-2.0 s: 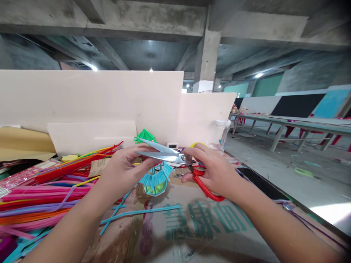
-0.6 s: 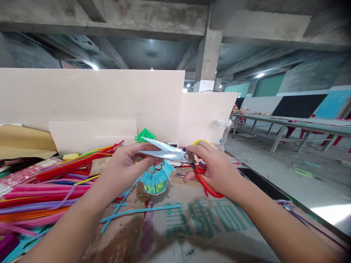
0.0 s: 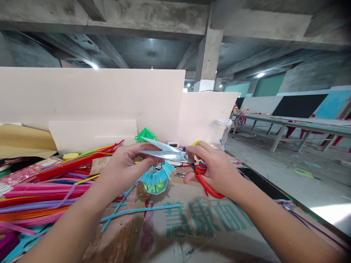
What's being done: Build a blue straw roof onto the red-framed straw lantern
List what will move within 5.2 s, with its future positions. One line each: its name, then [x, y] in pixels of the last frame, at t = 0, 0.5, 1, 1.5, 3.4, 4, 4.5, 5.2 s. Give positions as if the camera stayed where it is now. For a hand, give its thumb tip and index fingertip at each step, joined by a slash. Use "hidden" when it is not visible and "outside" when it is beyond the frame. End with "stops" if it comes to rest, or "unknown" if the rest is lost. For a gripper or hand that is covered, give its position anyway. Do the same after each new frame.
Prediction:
scissors with red and yellow handles: [188, 158] [188, 157] [188, 157] [188, 157] [192, 180] [189, 184] stops
short light blue straw piece: hidden hidden hidden hidden [151, 160] [172, 171] [179, 161] [172, 169]
left hand: [158, 157]/[164, 155] [159, 158]/[164, 153] [160, 157]/[164, 151] [160, 157]/[164, 153] [150, 146]/[148, 152] [164, 157]/[162, 161] [163, 168]/[161, 171] [152, 152]/[153, 149]
right hand: [182, 176]/[184, 153] [183, 175]/[185, 152] [182, 174]/[185, 152] [182, 174]/[184, 153] [195, 180]/[194, 177] [175, 167]/[168, 173] [183, 157]/[177, 161] [168, 161]/[168, 163]

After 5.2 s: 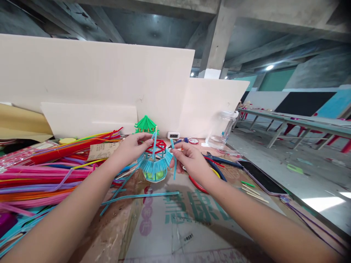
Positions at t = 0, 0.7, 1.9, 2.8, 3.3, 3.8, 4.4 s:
short light blue straw piece: [174, 159] [182, 154] [192, 141] [206, 143] [213, 133] [184, 149] [210, 137]
red-framed blue straw lantern: [155, 163] [151, 167] [154, 168] [158, 168] [157, 167] [163, 171] [161, 169]
left hand: [154, 140]/[155, 137] [148, 145]/[152, 142] [152, 147]/[153, 144] [155, 149]/[159, 146] [153, 148]/[155, 145] [162, 154]/[168, 150] [159, 151]/[163, 148]
right hand: [171, 150]/[171, 152] [179, 145]/[180, 149] [180, 141]/[180, 144] [194, 130]/[191, 138] [197, 139]/[197, 139] [173, 151]/[169, 148] [195, 130]/[193, 139]

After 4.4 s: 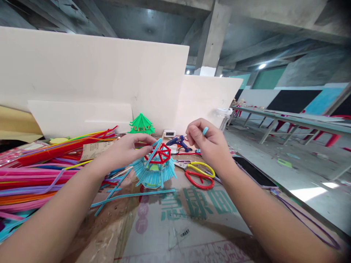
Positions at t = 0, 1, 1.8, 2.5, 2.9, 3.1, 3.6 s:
short light blue straw piece: [204, 133] [177, 145] [174, 150] [177, 147] [190, 143] [179, 137] [161, 144]
left hand: [154, 149]/[158, 146] [156, 150]/[163, 147] [156, 151]/[163, 148] [156, 150]/[163, 147] [149, 144]/[152, 142] [148, 142]/[150, 139] [167, 144]/[163, 155]
right hand: [189, 127]/[187, 136] [172, 146]/[169, 148] [166, 155]/[163, 154] [169, 150]/[167, 150] [182, 132]/[176, 137] [179, 135]/[171, 139] [162, 152]/[156, 132]

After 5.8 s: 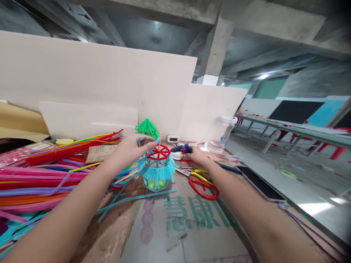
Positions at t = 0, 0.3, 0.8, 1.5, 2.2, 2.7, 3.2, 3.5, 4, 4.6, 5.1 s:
dark blue hot glue gun: [182, 149] [188, 136] [189, 139] [187, 146] stops
right hand: [186, 155]/[185, 151] [190, 144]/[190, 144] [182, 147]/[181, 147] [179, 153]/[182, 155] stops

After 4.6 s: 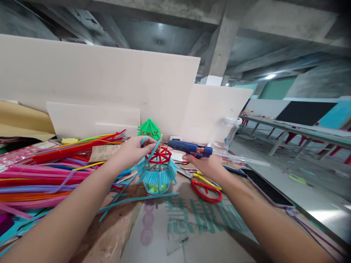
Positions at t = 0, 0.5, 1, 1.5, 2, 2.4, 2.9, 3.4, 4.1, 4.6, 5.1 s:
short light blue straw piece: [144, 141] [144, 141] [144, 141] [137, 136] [146, 144] [155, 151] [163, 156] [169, 158] [169, 160] [168, 160] [171, 158]
left hand: [158, 145]/[156, 147] [158, 145]/[156, 147] [159, 145]/[156, 147] [153, 135]/[150, 142] [147, 125]/[146, 133] [152, 129]/[151, 133] [159, 132]/[160, 141] [163, 132]/[162, 134] [159, 132]/[158, 133] [164, 134]/[164, 135] [167, 134]/[167, 134]

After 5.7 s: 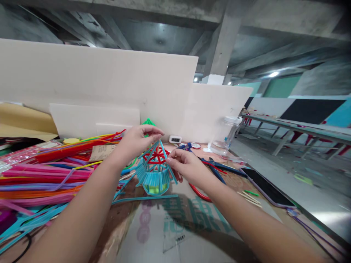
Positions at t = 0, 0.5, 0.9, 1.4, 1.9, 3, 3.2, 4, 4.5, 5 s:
short light blue straw piece: [168, 161] [166, 162] [164, 164] [163, 164] [162, 163] [162, 165] [160, 165] [162, 166] [163, 161] [164, 161]
right hand: [164, 159]/[169, 165] [162, 161]/[166, 166] [160, 161]/[165, 168] [160, 162]/[166, 170] [160, 162]/[166, 167] [158, 149]/[161, 157] [157, 148]/[159, 155] [159, 149]/[159, 155] [160, 147]/[160, 153] [163, 169]/[171, 176]

